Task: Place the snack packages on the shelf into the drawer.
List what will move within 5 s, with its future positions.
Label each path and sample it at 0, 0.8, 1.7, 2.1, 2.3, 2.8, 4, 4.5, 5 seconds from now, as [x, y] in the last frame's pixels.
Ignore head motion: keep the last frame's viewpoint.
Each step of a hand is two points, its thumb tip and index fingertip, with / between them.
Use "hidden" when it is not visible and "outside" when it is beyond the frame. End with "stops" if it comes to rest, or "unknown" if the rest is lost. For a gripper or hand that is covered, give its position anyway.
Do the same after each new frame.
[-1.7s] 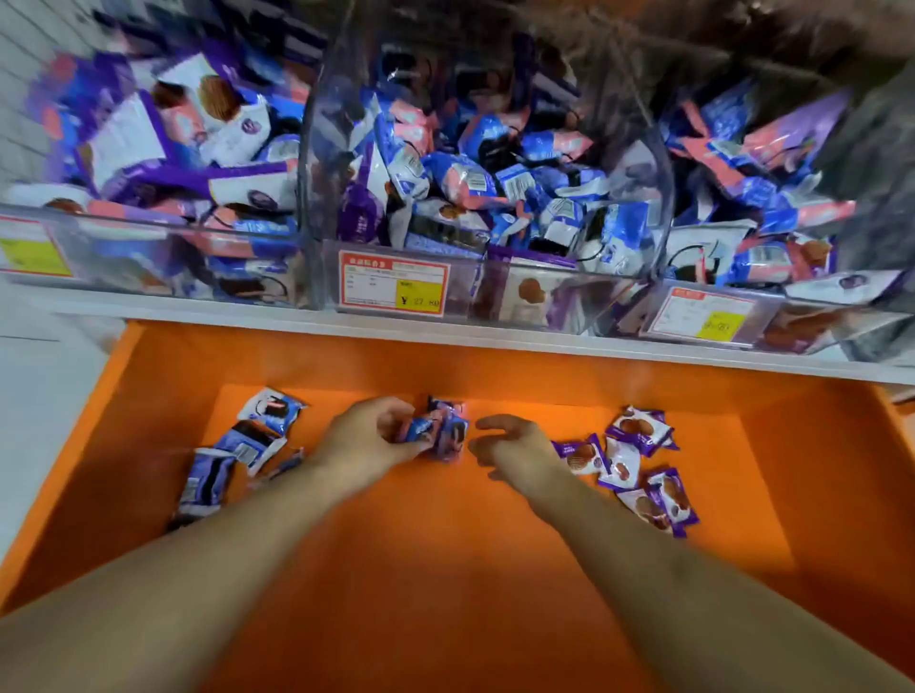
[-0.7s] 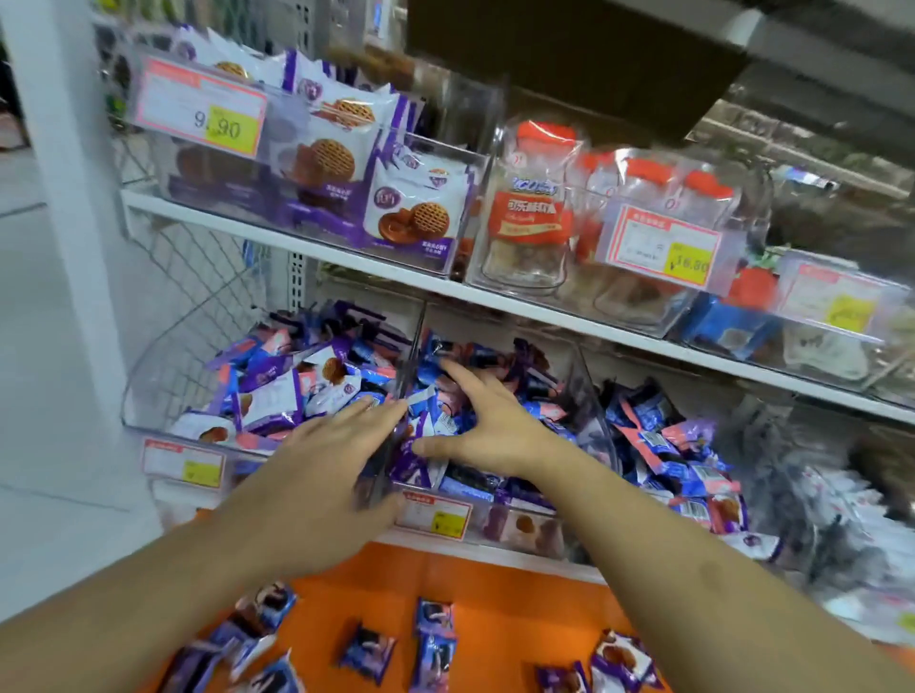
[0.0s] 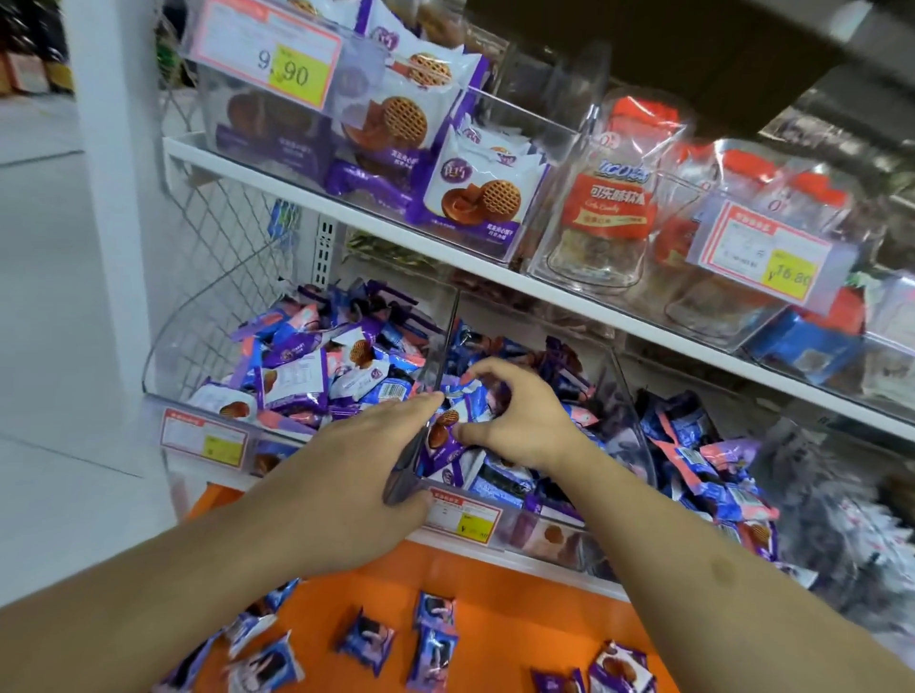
blue and white cookie packet: hidden hidden [527, 401] [555, 520] [533, 591] [496, 656] [416, 678] [212, 666] [212, 666]
blue and pink cookie packet: hidden hidden [552, 367] [582, 454] [556, 522] [509, 578] hidden hidden outside
left hand: [441, 483]/[440, 371] [445, 481]/[444, 371] [447, 475]/[445, 371] [568, 548]/[561, 463] [538, 605]/[543, 547] [582, 665]/[560, 586] unknown
right hand: [454, 431]/[466, 386] [418, 465]/[442, 360] [522, 412]/[554, 362] [575, 588]/[589, 476] [578, 679]/[579, 560] outside/[552, 658] outside [309, 645]/[339, 603] [505, 468]/[503, 394]

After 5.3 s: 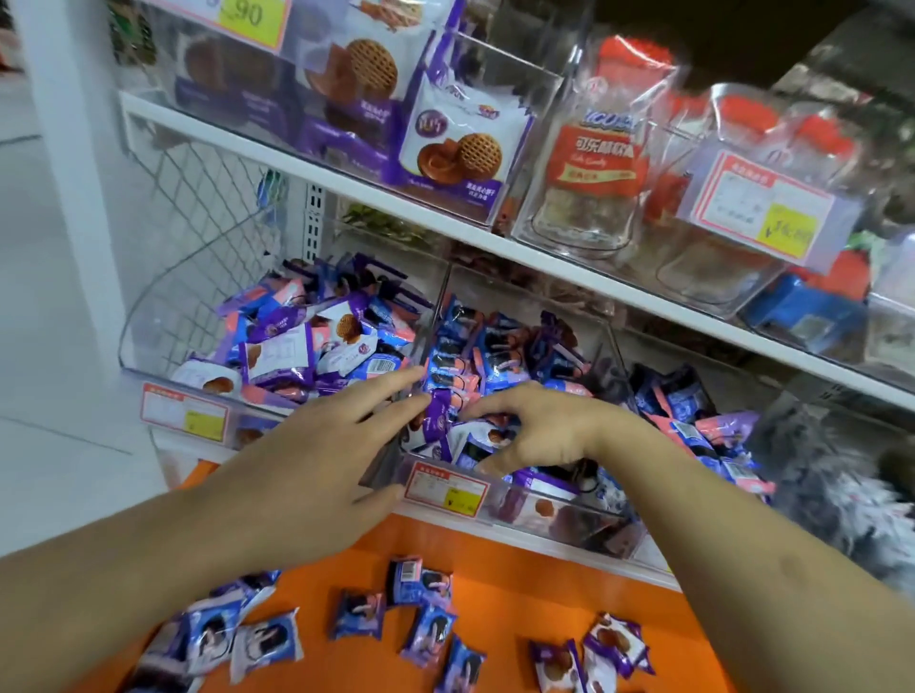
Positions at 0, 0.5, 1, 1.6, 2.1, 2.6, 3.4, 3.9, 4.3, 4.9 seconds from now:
purple and white waffle packet: hidden [504, 424] [500, 437] [507, 415] [433, 544] [428, 527] outside hidden hidden hidden
blue and pink cookie packet: hidden hidden hidden hidden [563, 690] [405, 647] stops
left hand: [418, 480]/[437, 374] [415, 491]/[440, 389] [419, 492]/[446, 392] [494, 462]/[477, 385] [468, 563]/[428, 501] [461, 534]/[442, 506] [541, 606]/[551, 535] [493, 526]/[500, 438] [440, 478]/[437, 363] [431, 475]/[436, 364]
right hand: [470, 468]/[459, 412] [500, 446]/[496, 390] [489, 464]/[493, 416] [515, 448]/[536, 401] [539, 604]/[544, 662] [453, 612]/[464, 574] [654, 689]/[636, 652] [591, 625]/[568, 577] [468, 444]/[445, 363] [444, 450]/[438, 421]

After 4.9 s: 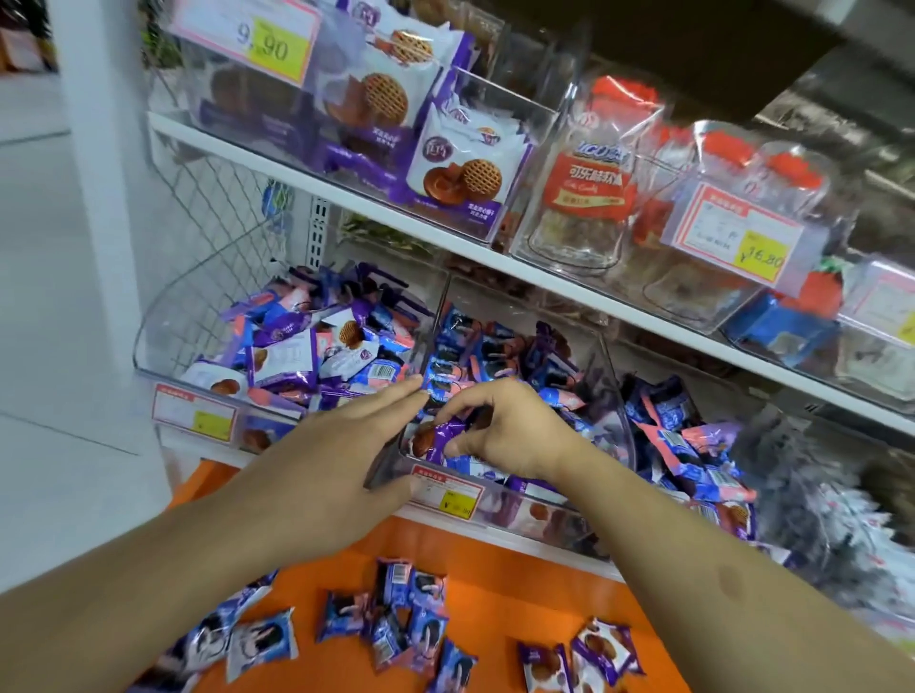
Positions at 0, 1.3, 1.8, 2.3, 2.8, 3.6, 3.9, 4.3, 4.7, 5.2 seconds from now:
purple and white waffle packet: [436, 440] [520, 545] [473, 507] [309, 464] [374, 517] [528, 629] [634, 670] hidden hidden hidden
blue and white cookie packet: hidden [626, 643] [556, 626] [204, 635] [204, 635] hidden hidden hidden hidden hidden
blue and pink cookie packet: hidden [510, 448] [461, 411] [403, 400] [447, 527] [421, 604] stops
left hand: [429, 475]/[435, 370] [529, 537]/[519, 458] [467, 500]/[481, 434] [345, 476]/[363, 395] [394, 530]/[397, 467] [508, 622]/[494, 526] [517, 590]/[512, 537] [517, 569]/[526, 516] [446, 488]/[444, 370] [440, 455]/[443, 357]
right hand: [441, 453]/[436, 425] [548, 533]/[591, 472] [524, 589]/[510, 561] [276, 608]/[313, 529] [459, 565]/[444, 547] [519, 616]/[524, 632] [640, 662]/[643, 652] [575, 636]/[562, 598] [541, 453]/[562, 388] [476, 387]/[497, 318]

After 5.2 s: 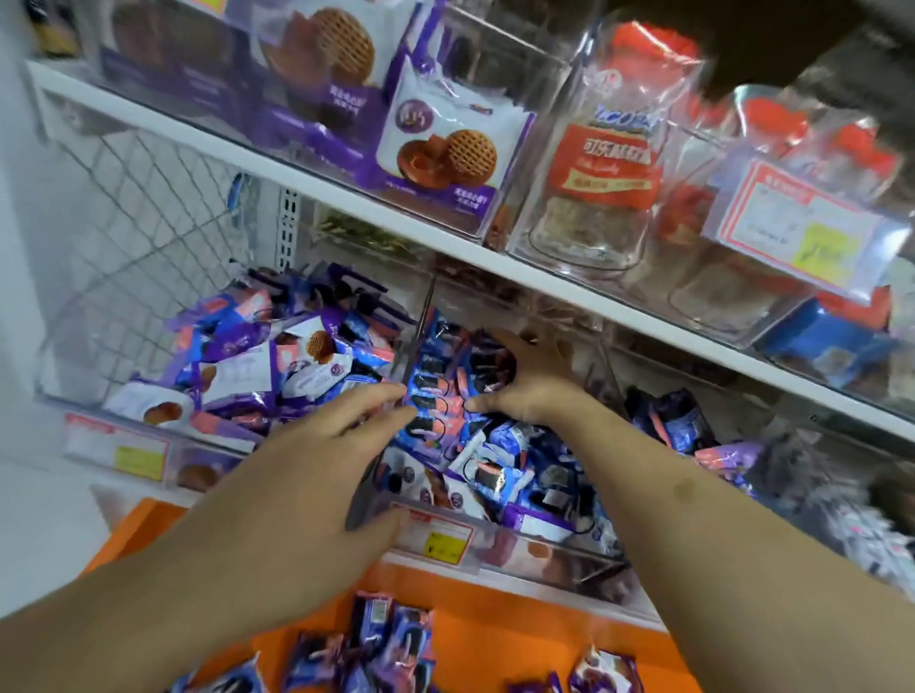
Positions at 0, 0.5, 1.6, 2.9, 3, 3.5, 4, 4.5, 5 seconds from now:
purple and white waffle packet: hidden hidden [492, 537] outside stops
bunch of blue and pink cookie packets: hidden hidden hidden hidden hidden [486, 377] [492, 368] [517, 576] outside
left hand: [422, 497]/[425, 376] [417, 505]/[427, 384] [499, 630]/[498, 578] [471, 592]/[467, 441] [460, 569]/[437, 402] unknown
right hand: [464, 404]/[486, 326] [489, 386]/[495, 366] outside/[536, 609] [569, 669]/[557, 591] [552, 583]/[560, 494] [466, 413]/[492, 339] [476, 391]/[495, 329] [518, 683]/[530, 532] outside

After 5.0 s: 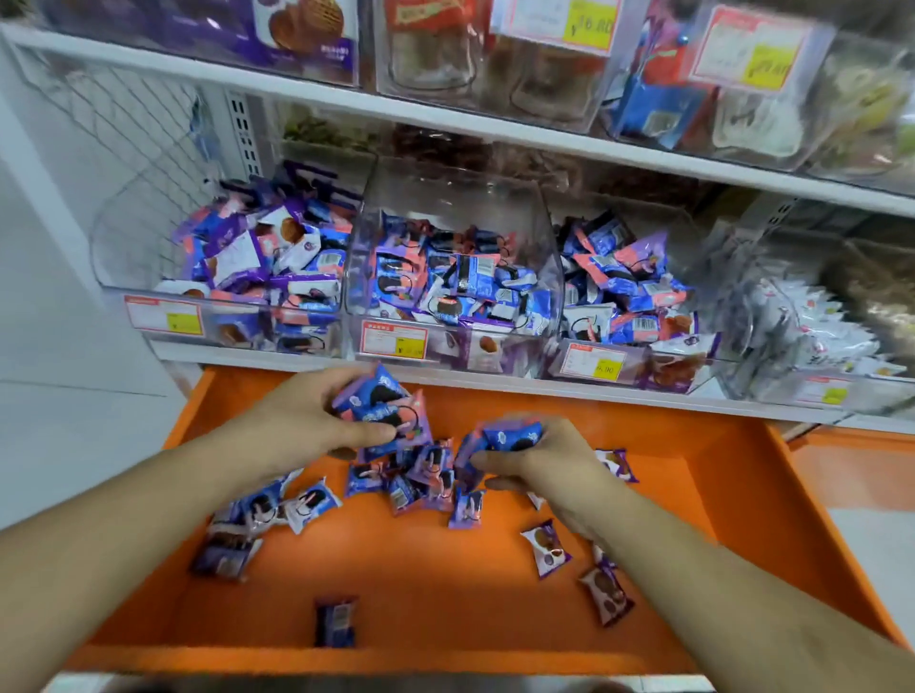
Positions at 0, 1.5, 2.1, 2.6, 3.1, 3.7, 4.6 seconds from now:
dark blue cookie packet: [336, 623] [320, 600] hidden hidden hidden hidden hidden
bunch of blue and pink cookie packets: [429, 429] [405, 482] [404, 484] [409, 486] [443, 489] [455, 490] [429, 485]
left hand: [393, 441]/[392, 396] [331, 477]/[346, 440] [337, 503]/[346, 467] [348, 531]/[356, 453] [423, 535]/[427, 461] [443, 544]/[446, 462] [435, 400]/[438, 287]
right hand: [478, 465]/[482, 448] [347, 613]/[341, 597] [415, 506]/[421, 457] [435, 518]/[438, 453] [462, 528]/[458, 462] [553, 547]/[537, 479] [455, 388]/[431, 322]

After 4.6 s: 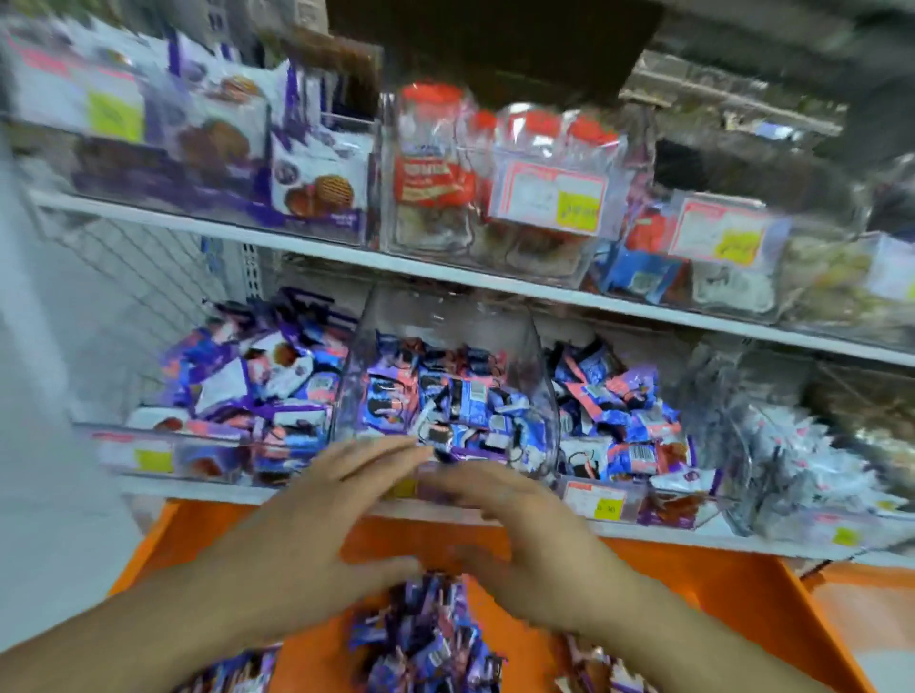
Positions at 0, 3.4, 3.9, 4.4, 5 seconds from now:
bunch of blue and white cookie packets: hidden hidden hidden [183, 567] [207, 586]
blue cookie packet: hidden [300, 611] [359, 633] hidden hidden
right hand: [448, 545]/[423, 469] [274, 622]/[272, 608] [383, 623]/[380, 582] [234, 630]/[247, 593] [223, 610]/[216, 607]

